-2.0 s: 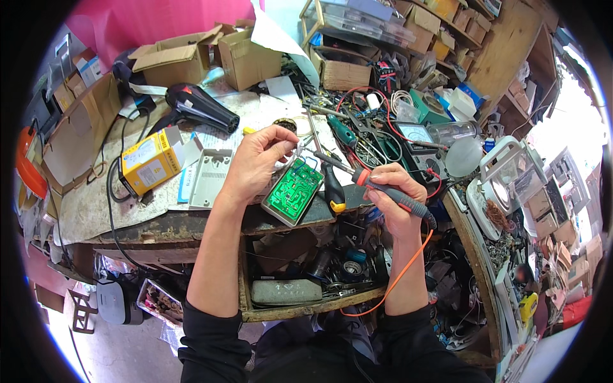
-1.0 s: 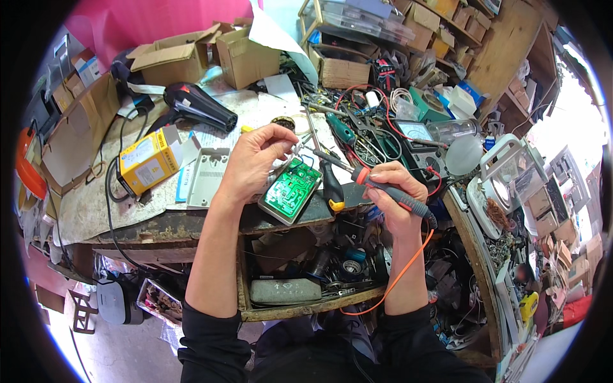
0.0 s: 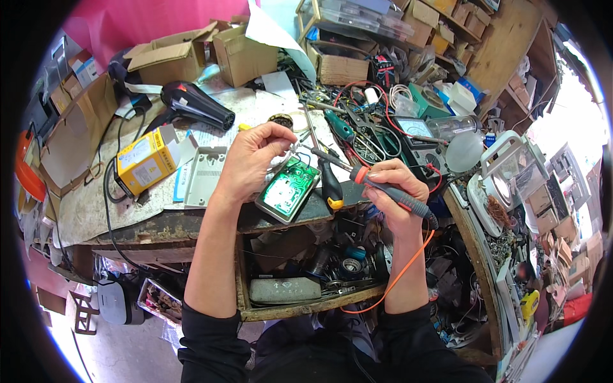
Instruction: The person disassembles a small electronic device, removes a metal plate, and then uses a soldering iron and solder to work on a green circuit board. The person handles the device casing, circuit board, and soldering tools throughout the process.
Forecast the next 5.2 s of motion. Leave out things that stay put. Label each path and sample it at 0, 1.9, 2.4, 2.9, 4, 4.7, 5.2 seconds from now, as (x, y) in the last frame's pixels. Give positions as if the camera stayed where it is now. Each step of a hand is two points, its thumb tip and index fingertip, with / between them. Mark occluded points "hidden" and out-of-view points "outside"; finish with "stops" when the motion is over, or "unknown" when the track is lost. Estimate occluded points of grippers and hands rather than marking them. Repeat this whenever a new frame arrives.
grey and orange soldering iron: (374, 181) (373, 184) (372, 185) (371, 185) (379, 156) (361, 141) (394, 129)
right hand: (370, 194)/(373, 178) (366, 198)/(369, 181) (366, 197)/(369, 181) (365, 197)/(368, 182) (359, 169)/(361, 157) (350, 150)/(353, 144) (362, 135)/(387, 123)

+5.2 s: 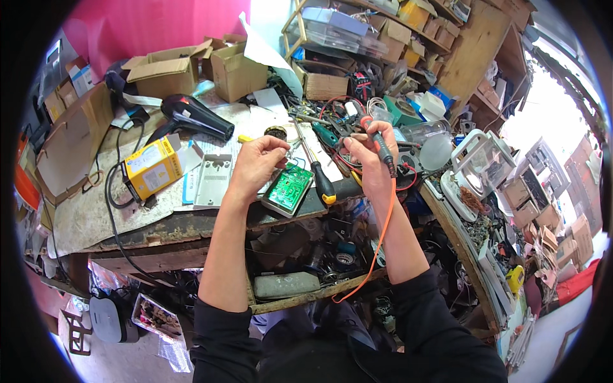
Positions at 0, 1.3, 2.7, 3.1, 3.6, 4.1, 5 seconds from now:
grey and orange soldering iron: (374, 135) (360, 139) (355, 143) (350, 133) (309, 118) (314, 118) (350, 134)
thin dark solder wire: (341, 142) (313, 141) (312, 146) (308, 140) (286, 128) (289, 125) (313, 142)
right hand: (348, 141)/(368, 130) (335, 134)/(352, 130) (334, 142)/(350, 134) (325, 136)/(341, 128) (292, 128)/(299, 116) (291, 127)/(301, 116) (323, 146)/(342, 134)

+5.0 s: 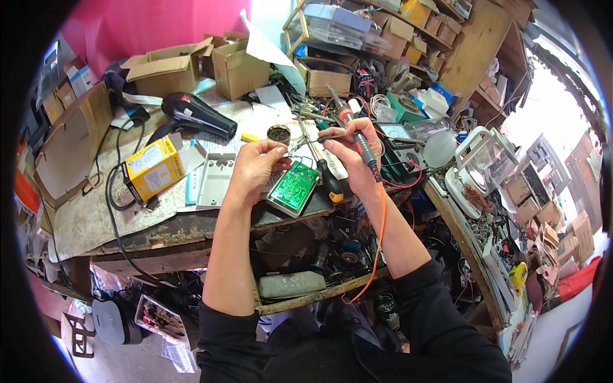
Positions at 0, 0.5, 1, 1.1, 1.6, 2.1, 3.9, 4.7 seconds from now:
grey and orange soldering iron: (354, 131) (350, 133) (348, 135) (349, 135) (352, 133) (352, 137) (351, 142) (367, 141)
right hand: (327, 144)/(346, 131) (325, 147)/(343, 137) (322, 150)/(339, 140) (322, 150)/(338, 141) (324, 148)/(342, 139) (325, 150)/(343, 142) (326, 157)/(341, 151) (336, 143)/(356, 139)

